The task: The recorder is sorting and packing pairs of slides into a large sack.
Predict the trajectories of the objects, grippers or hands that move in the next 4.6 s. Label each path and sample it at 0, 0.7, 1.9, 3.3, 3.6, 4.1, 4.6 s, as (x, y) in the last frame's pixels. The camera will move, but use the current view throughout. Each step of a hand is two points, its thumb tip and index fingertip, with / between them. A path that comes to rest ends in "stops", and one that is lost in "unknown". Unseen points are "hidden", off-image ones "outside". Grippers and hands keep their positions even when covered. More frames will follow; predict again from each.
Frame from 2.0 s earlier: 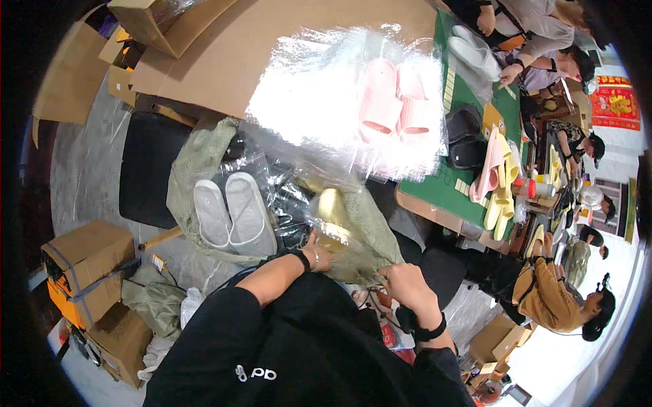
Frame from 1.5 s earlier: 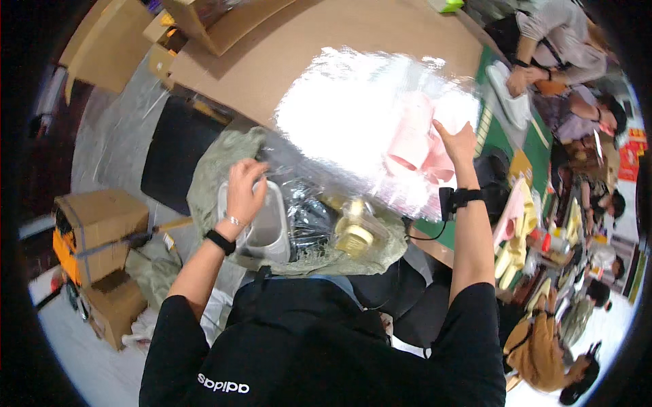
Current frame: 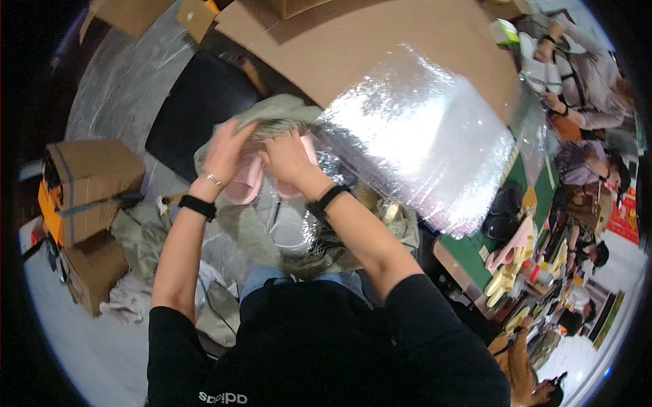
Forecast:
green woven sack: (295, 193) (312, 191) stops
bagged pink slides: (267, 171) (259, 143) stops
pair of black slides: (503, 212) (503, 212) (509, 230) (481, 237) (482, 245) (476, 240) (476, 228)
clear plastic bag: hidden hidden hidden (486, 155) (486, 155) (474, 145) (437, 140)
left hand: (242, 146)/(256, 122) (398, 199)/(406, 167) (390, 153)/(405, 149) (469, 198)/(465, 171) (371, 112)/(364, 86) (370, 121)/(355, 100) (366, 151)/(361, 148)
right hand: (265, 154)/(269, 141) (496, 268)/(491, 271) (513, 239)/(514, 234) (479, 250)/(483, 244) (481, 259)/(482, 253) (476, 257)/(478, 253) (471, 264)/(479, 257)

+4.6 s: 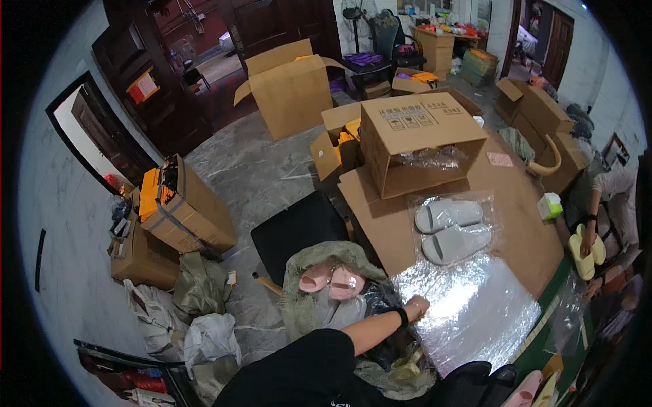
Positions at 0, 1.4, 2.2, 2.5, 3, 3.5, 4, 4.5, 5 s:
green woven sack: (346, 310) (346, 310) (346, 310) (346, 310) (346, 310) (346, 310) (351, 317) (357, 323) (361, 328)
pair of black slides: (477, 385) outside outside outside outside outside (467, 371) (385, 335) (386, 336)
clear plastic bag: (464, 310) (493, 332) (488, 378) (472, 402) outside outside (467, 376) (383, 337) (388, 339)
left hand: (411, 312)/(408, 309) (445, 320)/(456, 322) (478, 361)/(479, 357) (489, 379)/(500, 375) outside outside (326, 362)/(345, 345) (305, 375)/(311, 376) outside
right hand: outside outside outside outside outside outside (409, 396)/(415, 381) (384, 347)/(391, 341) (380, 393)/(386, 383)

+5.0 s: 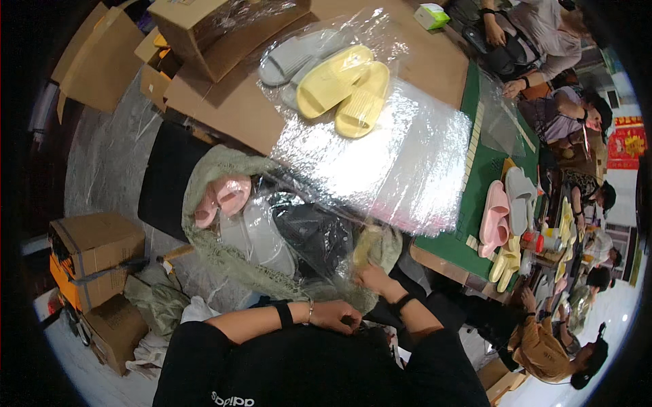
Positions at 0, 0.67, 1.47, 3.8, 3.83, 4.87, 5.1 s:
green woven sack: (285, 234) (341, 250) (316, 255) (314, 241) stops
bagged yellow slides: (344, 90) (354, 92) (351, 206) (333, 244) stops
bagged black slides: (494, 49) (494, 49) (494, 49) (494, 49) (494, 49) (387, 60) (389, 63)
left hand: (351, 326)/(353, 321) (307, 82)/(301, 69) (299, 218)/(311, 166) (395, 180)/(388, 163) (399, 170)/(389, 158) (348, 74)/(334, 68) (343, 80)/(330, 69)
right hand: (359, 277)/(355, 264) (383, 279)/(382, 275) (395, 249)/(413, 239) (419, 177)/(439, 161) (412, 177)/(430, 157) unknown

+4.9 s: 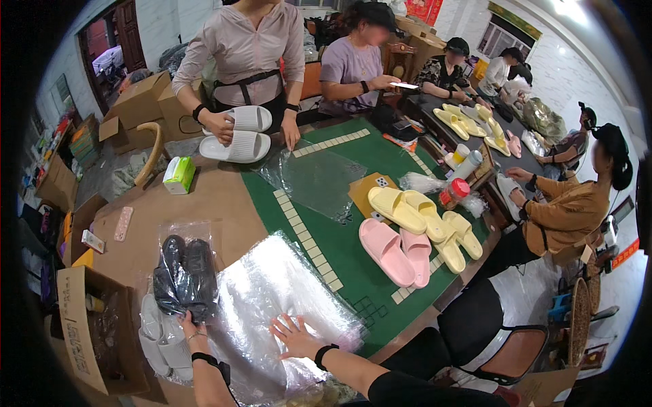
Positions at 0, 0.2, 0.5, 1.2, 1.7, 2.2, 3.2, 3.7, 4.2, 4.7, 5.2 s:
green woven sack: (321, 394) (321, 394) (321, 394) (321, 394) (321, 394) (321, 394) outside outside outside outside outside
bagged black slides: (185, 278) (186, 286) (225, 312) (286, 330) (280, 332) stops
bagged light gray slides: (165, 341) (165, 341) (165, 341) (169, 335) (167, 328) (180, 360) outside outside outside outside outside
left hand: (186, 310)/(178, 310) (187, 323)/(176, 319) (211, 349)/(200, 330) (164, 365)/(173, 363) (158, 358)/(168, 356) (172, 398)/(181, 387) outside outside outside outside outside

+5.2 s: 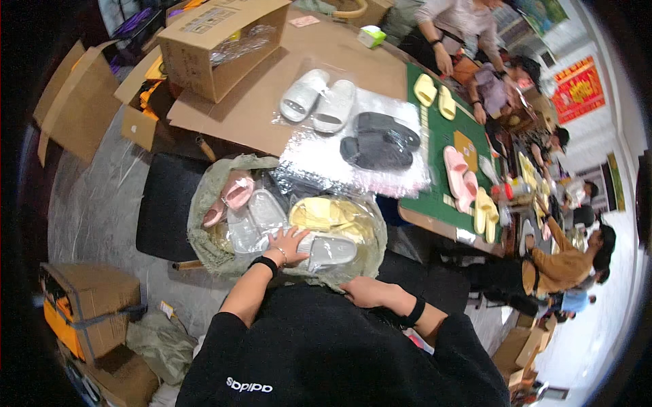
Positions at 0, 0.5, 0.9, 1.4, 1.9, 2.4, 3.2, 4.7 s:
green woven sack: (287, 224) (309, 208) (316, 212) (303, 194) (303, 194) (313, 215) (300, 172) (275, 223)
bagged black slides: (380, 142) (380, 142) (380, 142) (384, 137) (315, 220) (307, 227) (285, 208) (293, 190)
bagged light gray slides: (314, 251) (302, 264) stops
left hand: (307, 255)/(307, 229) (259, 177)/(249, 151) (255, 188)/(256, 186) (266, 212)/(264, 196) (253, 209)/(251, 204) (242, 193)/(242, 178) (261, 196)/(264, 184) (248, 268)/(228, 276)
right hand: (349, 297)/(346, 292) (376, 217)/(380, 202) (407, 152)/(427, 133) (418, 134)/(418, 126) (357, 189)/(355, 187) (312, 265)/(296, 225) (286, 202)/(291, 191) (393, 123)/(385, 113)

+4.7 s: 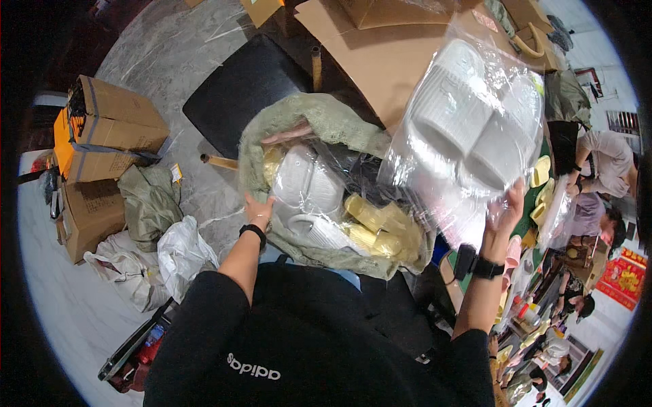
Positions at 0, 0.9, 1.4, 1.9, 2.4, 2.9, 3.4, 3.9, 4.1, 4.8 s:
green woven sack: (331, 188) (357, 218) (377, 234) (408, 285) (427, 273) (416, 241) (408, 229) (404, 226) (405, 230) (400, 223)
bagged light gray slides: (474, 122) (306, 194) (325, 182) (331, 176) (336, 175) (337, 173) (331, 165) (339, 172) stops
left hand: (274, 199)/(249, 192) (259, 194)/(255, 192) (291, 208)/(314, 174) (309, 208)/(338, 186) (312, 206)/(336, 179) (316, 207)/(336, 174) (311, 198)/(320, 187) (320, 208)/(338, 175) (318, 208)/(337, 174) (315, 204)/(335, 173)
right hand: (512, 193)/(512, 176) (335, 232)/(348, 197) (347, 251)/(353, 247) (348, 256)/(354, 252) (386, 274)/(388, 271) (381, 259)/(385, 264) (380, 259)/(383, 258) (378, 265)/(379, 257) stops

